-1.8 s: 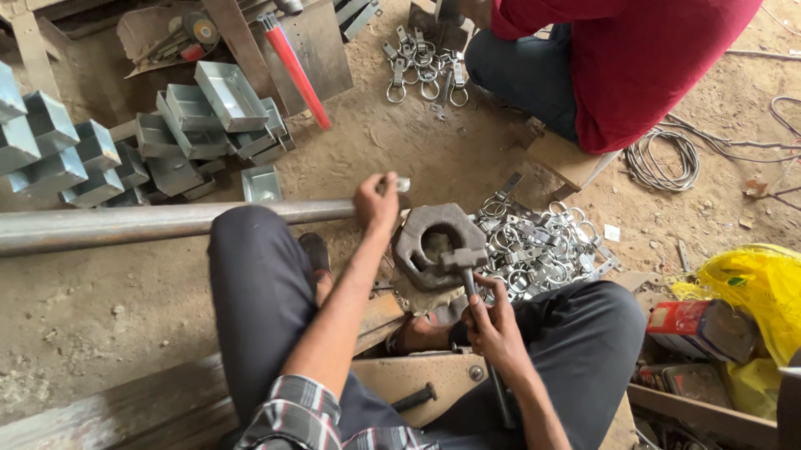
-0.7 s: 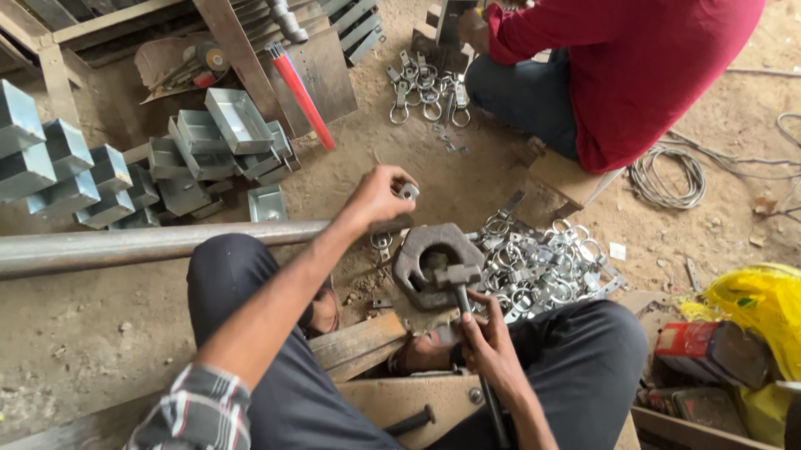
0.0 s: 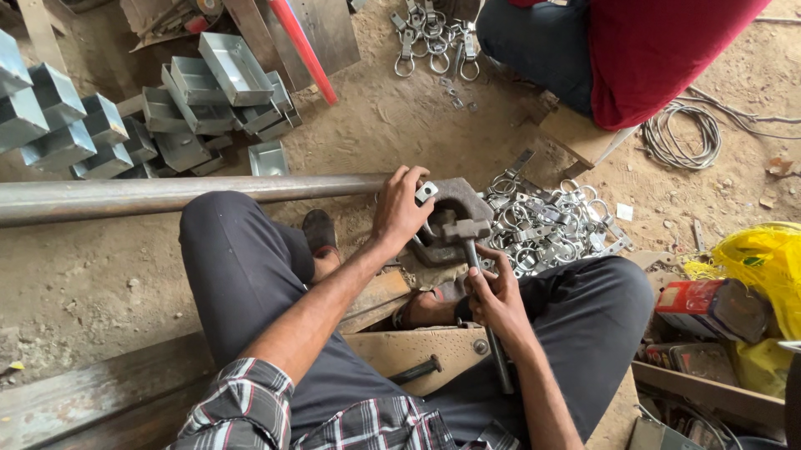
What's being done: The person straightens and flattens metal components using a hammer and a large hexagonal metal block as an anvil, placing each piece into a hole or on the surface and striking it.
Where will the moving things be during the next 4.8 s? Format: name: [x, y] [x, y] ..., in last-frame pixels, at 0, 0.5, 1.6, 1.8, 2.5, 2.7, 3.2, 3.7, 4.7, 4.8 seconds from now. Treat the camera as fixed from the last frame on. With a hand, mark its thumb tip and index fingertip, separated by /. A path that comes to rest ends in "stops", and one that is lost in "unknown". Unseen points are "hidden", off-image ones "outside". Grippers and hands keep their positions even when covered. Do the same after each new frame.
metal hammer: [476, 270] [485, 236] [477, 166] [447, 186] [468, 179] [449, 198] [493, 243] [491, 239] [498, 236] [497, 235]
left hand: [434, 201]/[424, 174] [436, 232]/[421, 210] [442, 226]/[425, 217] [443, 231]/[421, 200] [439, 229]/[417, 196] [440, 230]/[416, 195] [433, 192]/[420, 176] [427, 191]/[423, 188] [436, 197]/[423, 185] [441, 201]/[419, 179]
right hand: [471, 271]/[474, 247] [485, 251]/[490, 215] [475, 189]/[475, 148] [464, 205]/[459, 166] [467, 205]/[461, 167] [460, 228]/[451, 185] [487, 257]/[497, 222] [484, 254]/[494, 220] [493, 258]/[505, 218] [494, 257]/[505, 220]

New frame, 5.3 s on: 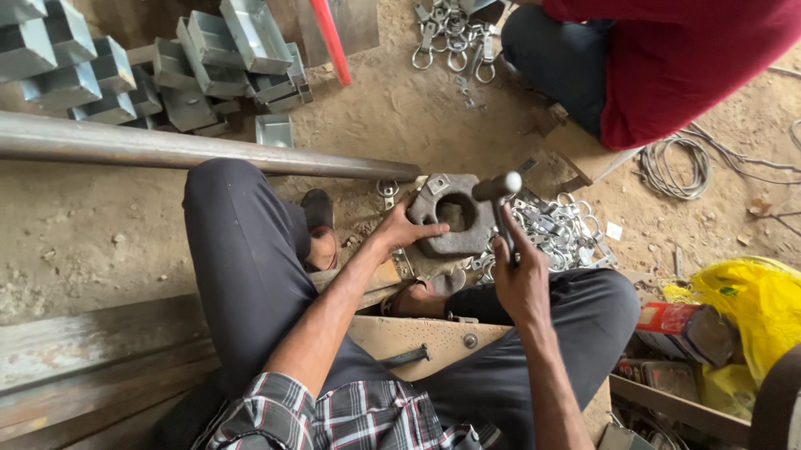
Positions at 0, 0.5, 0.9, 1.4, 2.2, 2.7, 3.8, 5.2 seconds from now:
metal hammer: [503, 222] [458, 207] [480, 181] [464, 199] [502, 235] [506, 236] [508, 236] [508, 185]
left hand: [445, 231]/[425, 197] [450, 235]/[427, 191] [449, 231]/[433, 197] [455, 232]/[434, 193] [423, 179]/[421, 179] [425, 190]/[430, 182] [441, 198]/[436, 170] [448, 219]/[413, 170]
right hand: [495, 239]/[506, 206] [463, 233]/[460, 190] [476, 205]/[478, 167] [468, 223]/[465, 185] [495, 247]/[509, 216] [501, 245]/[514, 214] [499, 245]/[513, 213] [496, 208]/[505, 170]

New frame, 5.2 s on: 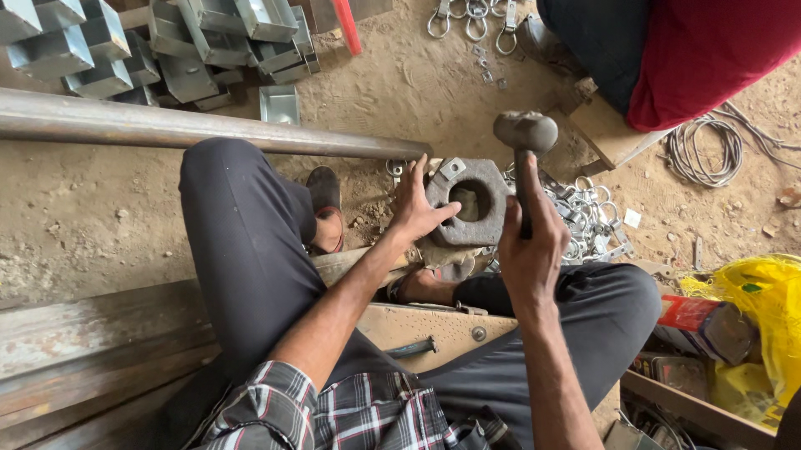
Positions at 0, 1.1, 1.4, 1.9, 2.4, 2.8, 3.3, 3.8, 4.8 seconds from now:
metal hammer: [524, 175] [512, 163] [464, 174] [508, 229] [512, 226] [512, 226] [520, 200] [467, 180] [492, 237]
small shiny metal bracket: [452, 169] [452, 169] [451, 167] [451, 163] [445, 169] [442, 167] [449, 169] [435, 152] [410, 124]
left hand: [457, 207]/[422, 154] [457, 199]/[419, 146] [460, 205]/[414, 151] [452, 166]/[455, 136] [444, 179]/[445, 156] [448, 171]/[432, 160] [459, 217]/[421, 155] [456, 220]/[421, 161] [416, 102]/[413, 109]
right hand: [510, 199]/[522, 159] [498, 188]/[511, 144] [465, 208]/[465, 162] [502, 241]/[519, 207] [503, 237]/[522, 204] [503, 238]/[522, 204] [511, 219]/[526, 181] [469, 210]/[468, 167] [487, 257]/[498, 221]

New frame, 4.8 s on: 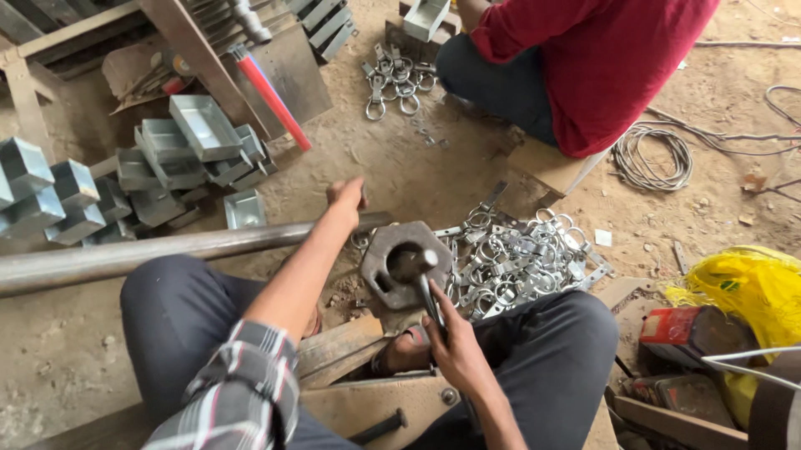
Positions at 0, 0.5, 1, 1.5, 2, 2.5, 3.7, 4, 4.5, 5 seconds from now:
metal hammer: [428, 297] [445, 300] [434, 299] [428, 306] [425, 306] [422, 307] [426, 294] [452, 309] [459, 322] [459, 322]
large hexagonal metal block: [405, 264] [405, 264] [411, 264] [402, 264] [394, 270] [392, 276] [403, 258] [414, 263] [422, 282] [422, 282]
small shiny metal bracket: [362, 196] [371, 179] hidden hidden hidden hidden hidden hidden hidden hidden
left hand: [362, 176]/[361, 182] [385, 190]/[375, 182] [389, 254]/[375, 231] [374, 246]/[365, 232] [378, 242]/[371, 236] [384, 248]/[387, 243] [373, 235]/[385, 231] [375, 236]/[380, 231] [368, 243]/[371, 237] [366, 248]/[371, 243]
right hand: [425, 319]/[432, 280] [439, 321]/[449, 276] [432, 334]/[463, 275] [427, 340]/[441, 272] [426, 341]/[437, 270] [427, 341]/[436, 276] [452, 354]/[471, 314] [522, 361]/[535, 329] outside outside

